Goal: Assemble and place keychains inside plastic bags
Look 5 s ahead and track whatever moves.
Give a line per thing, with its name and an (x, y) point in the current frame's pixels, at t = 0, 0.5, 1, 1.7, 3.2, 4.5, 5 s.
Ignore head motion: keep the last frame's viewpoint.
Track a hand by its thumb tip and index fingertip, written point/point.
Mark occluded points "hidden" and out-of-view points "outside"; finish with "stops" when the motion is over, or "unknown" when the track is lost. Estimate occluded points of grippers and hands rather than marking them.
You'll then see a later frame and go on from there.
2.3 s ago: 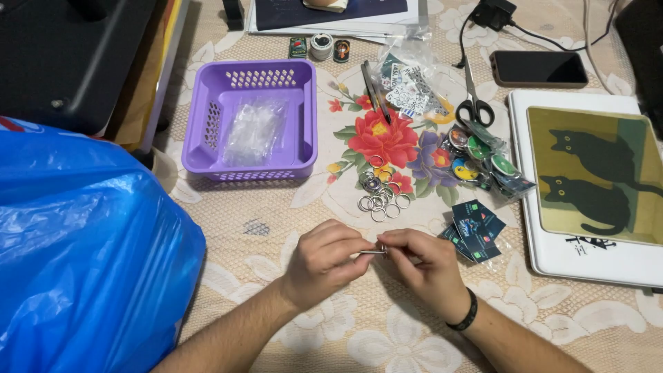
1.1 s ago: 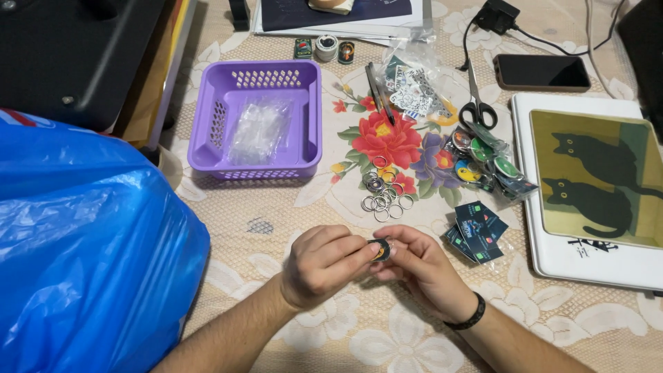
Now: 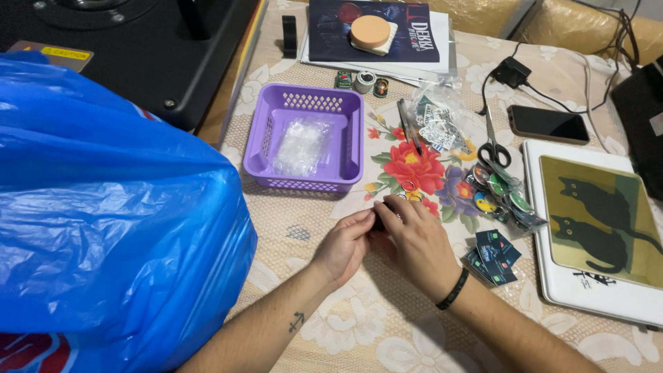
dark keychain tag with orange picture: (377, 221) (381, 223) (388, 122) (375, 94) (382, 92) stops
small clear plastic bag: hidden hidden hidden hidden hidden (380, 232) (387, 244)
left hand: (376, 214)/(390, 204) (384, 228)/(379, 202) (362, 211)/(359, 196) (362, 223)/(363, 208) (374, 229)/(376, 221) (372, 216)/(373, 209) (400, 233)/(407, 231)
right hand: (381, 235)/(377, 204) (382, 239)/(375, 203) (391, 145)/(394, 96) (374, 110)/(382, 69) (525, 210)/(532, 198) (395, 238)/(383, 231) (400, 226)/(377, 221)

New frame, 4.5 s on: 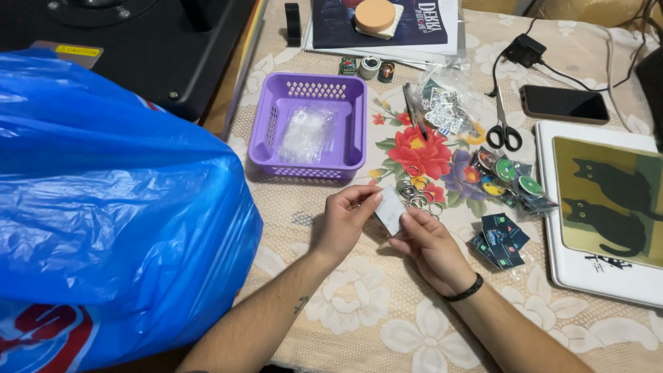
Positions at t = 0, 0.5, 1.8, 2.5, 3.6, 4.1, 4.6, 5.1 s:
green oblong keychain tag: hidden hidden (376, 213) (397, 214) (426, 236) (422, 235) (373, 271) (380, 254)
small clear plastic bag: (391, 211) (391, 222) (372, 212) (388, 212) (338, 238) (325, 229) (313, 221) (313, 221)
dark printed card with white back: (391, 211) (399, 220) (377, 212) (399, 212) (413, 209) (422, 201) (494, 217) (486, 239)
left hand: (382, 195)/(383, 188) (408, 208)/(415, 206) (378, 194)/(379, 187) (409, 194)/(411, 192) (325, 217)/(320, 209) (410, 191)/(425, 178) (469, 221)/(462, 214) (475, 251)/(469, 250)
right hand: (406, 218)/(394, 212) (411, 207)/(388, 202) (403, 217)/(400, 217) (419, 209)/(397, 207) (423, 215)/(420, 207) (433, 213)/(415, 207) (356, 267)/(365, 275) (360, 287)/(358, 283)

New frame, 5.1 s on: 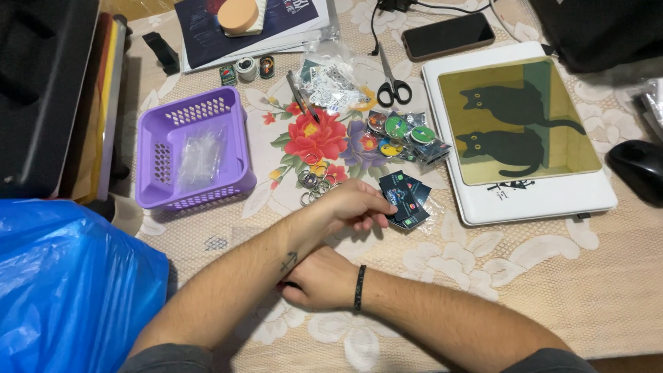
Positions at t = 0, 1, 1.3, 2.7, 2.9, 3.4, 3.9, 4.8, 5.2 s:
green oblong keychain tag: (299, 248) (300, 212) (289, 215) (288, 223) (287, 227) (286, 226) (283, 232) stops
dark printed card with white back: (399, 197) (359, 198) stops
left hand: (395, 212)/(389, 213) (301, 233)/(299, 211) (283, 221)/(281, 211) (274, 222)/(278, 217) (276, 222)/(278, 217) (281, 222)/(281, 219) (265, 245)/(266, 233) (267, 245)/(267, 233) (270, 229)/(275, 230)
right hand: (283, 288)/(284, 284) (335, 180)/(293, 188) (317, 199)/(290, 200) (302, 221)/(302, 216) (300, 228)/(300, 225) (298, 223)/(294, 231) (301, 232)/(296, 221) (303, 228)/(297, 223) (299, 219)/(286, 219)

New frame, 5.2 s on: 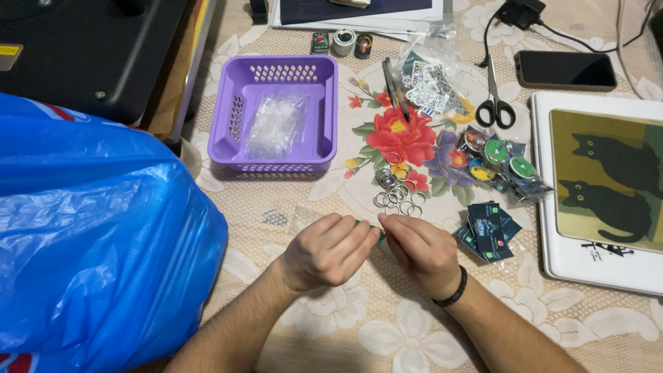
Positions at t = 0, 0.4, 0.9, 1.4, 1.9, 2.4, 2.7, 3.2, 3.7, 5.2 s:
green oblong keychain tag: (375, 233) (369, 228) (372, 227) (369, 221) (369, 202) (362, 194) (397, 50) (378, 41) (378, 42) (378, 47)
left hand: (374, 231)/(375, 232) (372, 230)/(371, 228) (371, 225)/(372, 226) (371, 217)/(373, 219) (363, 195)/(370, 191) (364, 183)/(379, 178) (363, 179)/(386, 180) (385, 221)/(390, 215) (386, 217)/(389, 213) (388, 270)/(374, 207)
right hand: (388, 223)/(378, 220) (383, 224)/(377, 203) (380, 225)/(376, 215) (377, 232)/(379, 226) (401, 197)/(403, 173) (354, 216)/(360, 167) (385, 75)/(400, 25) (371, 56)/(389, 48) (371, 60)/(389, 48) (451, 253)/(449, 232)

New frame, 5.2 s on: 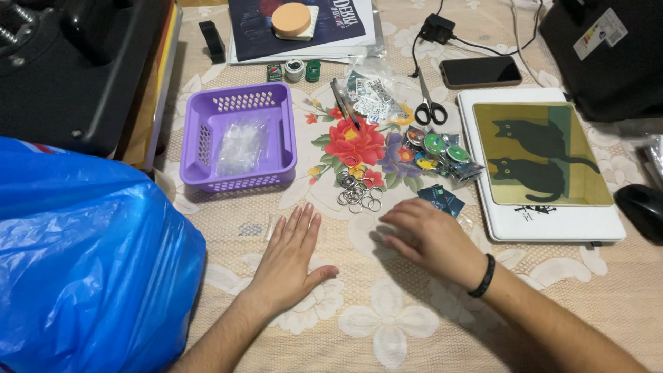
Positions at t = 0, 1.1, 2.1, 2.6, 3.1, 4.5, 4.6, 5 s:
small clear plastic bag: (276, 226) (313, 241) (246, 187) (224, 158) (220, 161) hidden hidden hidden
round green keychain: (457, 153) (457, 153) (457, 153) (457, 153) (457, 153) (453, 156) (435, 162) (341, 197)
small clear plastic bag: (463, 166) (463, 166) (463, 166) (463, 166) (463, 166) (457, 165) (454, 163) (344, 201)
dark printed card with white back: (465, 170) (465, 170) (465, 170) (465, 170) (465, 170) (458, 168) (454, 165) (406, 180)
left hand: (337, 268)/(318, 214) (321, 262)/(293, 219) (254, 237)/(256, 229) (258, 244)/(260, 243) (272, 249)/(275, 246) (356, 201)/(352, 175) (344, 201)/(347, 180) (337, 198)/(344, 190)
right hand: (381, 241)/(380, 224) (338, 259)/(331, 223) (262, 156)/(254, 144) (232, 140)/(228, 126) (375, 123)/(376, 111) (454, 163)/(456, 158) (464, 153)/(464, 160) (342, 218)/(333, 211)

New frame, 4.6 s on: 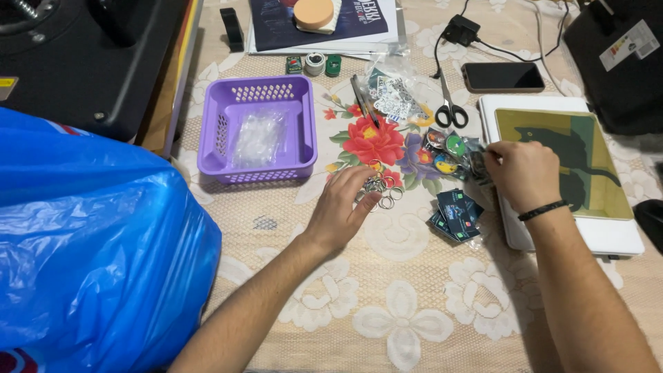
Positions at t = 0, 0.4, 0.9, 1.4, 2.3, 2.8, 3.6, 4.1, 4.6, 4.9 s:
round green keychain: (463, 161) (372, 190) (354, 189) (364, 192) (376, 202) (383, 208) (404, 212) (415, 209) (364, 238) (369, 242)
small clear plastic bag: (481, 163) (375, 194) (361, 194) (366, 194) (379, 246) (382, 190) (365, 176) (363, 178) (354, 174) (360, 180)
dark printed card with white back: (481, 165) (434, 177) (363, 196) (366, 195) (380, 243) (382, 185) (364, 175) (359, 179) (351, 175) (357, 180)
left hand: (378, 194)/(377, 174) (368, 191)/(373, 183) (347, 182)/(350, 183) (357, 177)/(361, 176) (375, 251)/(382, 242) (384, 162)/(392, 161) (342, 168)/(347, 164) (349, 180)/(346, 174) (341, 176)/(337, 169) (351, 183)/(345, 176)
right hand: (492, 153)/(492, 160) (374, 211)/(366, 204) (373, 205)/(370, 209) (392, 200)/(369, 199) (385, 199)/(379, 195) (403, 180)/(375, 183) (383, 202)/(385, 190) (409, 214)/(400, 187) (345, 236)/(345, 218) (383, 197)/(396, 184)

